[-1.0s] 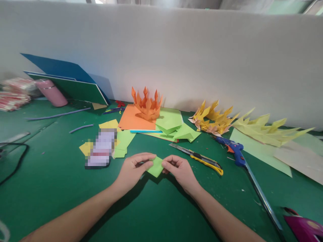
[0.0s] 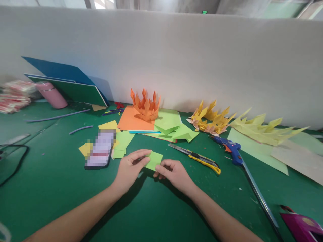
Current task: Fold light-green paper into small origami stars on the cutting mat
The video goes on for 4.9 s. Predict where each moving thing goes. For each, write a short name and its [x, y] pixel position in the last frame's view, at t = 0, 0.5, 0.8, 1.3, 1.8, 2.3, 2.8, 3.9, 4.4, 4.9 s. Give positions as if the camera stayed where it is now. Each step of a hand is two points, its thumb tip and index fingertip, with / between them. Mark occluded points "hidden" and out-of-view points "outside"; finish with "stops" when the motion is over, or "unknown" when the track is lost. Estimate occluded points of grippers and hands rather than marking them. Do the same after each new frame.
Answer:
left hand: [150, 158]/[150, 152] [150, 158]/[142, 159] [153, 160]/[147, 164] [150, 159]/[150, 157] [149, 159]/[150, 157] [151, 163]/[153, 158] [152, 171]/[156, 160] [148, 164]/[147, 154] [148, 162]/[147, 159] [146, 163]/[150, 164]
right hand: [153, 168]/[158, 174] [152, 170]/[155, 173] [157, 166]/[156, 175] [159, 162]/[159, 169] [155, 164]/[162, 174] [154, 169]/[161, 176] [156, 163]/[161, 168] [156, 164]/[158, 168] [162, 161]/[165, 157] [164, 167]/[159, 168]

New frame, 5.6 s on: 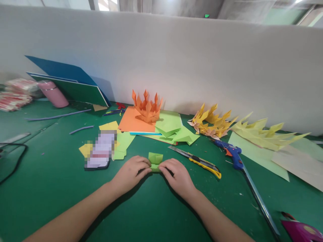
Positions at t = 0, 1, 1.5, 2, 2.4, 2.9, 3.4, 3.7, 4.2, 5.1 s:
left hand: [152, 169]/[152, 173] [149, 166]/[150, 167] [150, 165]/[151, 168] [150, 166]/[150, 170] [151, 174]/[151, 174] [151, 173]/[156, 172] [149, 174]/[156, 172] [150, 174]/[156, 173] [149, 174]/[155, 173] [149, 173]/[154, 177]
right hand: [160, 167]/[157, 172] [160, 168]/[157, 171] [161, 173]/[154, 169] [158, 176]/[153, 168] [159, 176]/[153, 168] [159, 175]/[154, 169] [161, 174]/[154, 172] [163, 174]/[155, 171] [163, 174]/[156, 172] [164, 166]/[160, 161]

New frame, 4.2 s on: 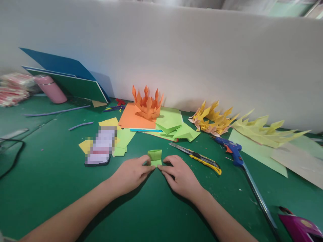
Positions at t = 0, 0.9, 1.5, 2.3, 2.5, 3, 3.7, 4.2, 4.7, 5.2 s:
small folded light-green paper: [155, 159] [159, 164] [161, 163] [158, 166] stops
left hand: [149, 170]/[155, 169] [150, 169]/[154, 174] [158, 170]/[159, 172] [156, 170]/[154, 166] [154, 169]/[153, 163] [155, 170]/[155, 165] [156, 170]/[156, 167] [157, 167]/[158, 169] [155, 167]/[158, 168] [154, 167]/[157, 165]
right hand: [163, 170]/[157, 168] [164, 162]/[160, 158] [162, 158]/[161, 158] [159, 162]/[156, 164] [159, 162]/[156, 164] [158, 165]/[156, 164] [160, 166]/[156, 165] [160, 166]/[158, 166] stops

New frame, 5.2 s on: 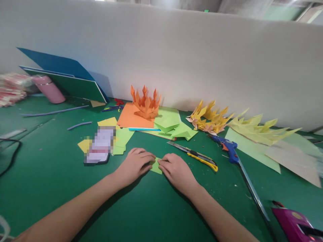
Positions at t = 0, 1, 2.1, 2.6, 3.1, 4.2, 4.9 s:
small folded light-green paper: [156, 165] [156, 165] [157, 154] [159, 153] [157, 158] [162, 163] [162, 163]
left hand: [152, 165]/[155, 163] [150, 165]/[152, 160] [149, 159]/[153, 153] [152, 151]/[151, 145] [154, 154]/[154, 150] [159, 161]/[159, 153] [159, 161]/[160, 153]
right hand: [160, 165]/[159, 165] [165, 163]/[162, 167] [166, 155]/[164, 144] [165, 157]/[168, 144] [165, 163]/[159, 152] [166, 156]/[166, 157] [166, 157]/[166, 158]

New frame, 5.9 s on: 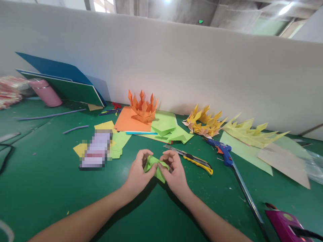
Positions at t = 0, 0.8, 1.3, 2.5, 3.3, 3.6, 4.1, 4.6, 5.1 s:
small folded light-green paper: [157, 167] [157, 167] [150, 159] stops
left hand: [155, 164]/[151, 156] [155, 165]/[150, 158] [151, 155]/[145, 148] [155, 156]/[150, 154] [157, 157]/[150, 152] [157, 158]/[151, 152] [156, 159]/[151, 152] stops
right hand: [160, 164]/[164, 155] [162, 164]/[169, 154] [158, 165]/[162, 156] [159, 162]/[161, 156] [159, 163]/[154, 165] stops

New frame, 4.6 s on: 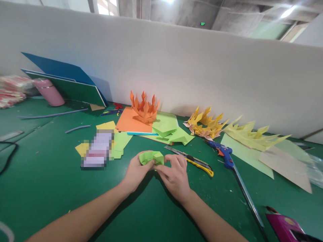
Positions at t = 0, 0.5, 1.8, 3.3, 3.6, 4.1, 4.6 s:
small folded light-green paper: [151, 158] [151, 158] [154, 160] [151, 161] [154, 165] [155, 168] [155, 168]
left hand: [158, 161]/[153, 153] [158, 159]/[154, 154] [158, 162]/[154, 155] [158, 159]/[153, 151] [157, 158]/[153, 157] [158, 162]/[157, 161] [157, 157]/[157, 160]
right hand: [158, 166]/[153, 168] [158, 165]/[154, 167] [160, 164]/[160, 169] [161, 162]/[164, 168] [162, 161]/[164, 164] [161, 161]/[163, 165] [162, 160]/[161, 163]

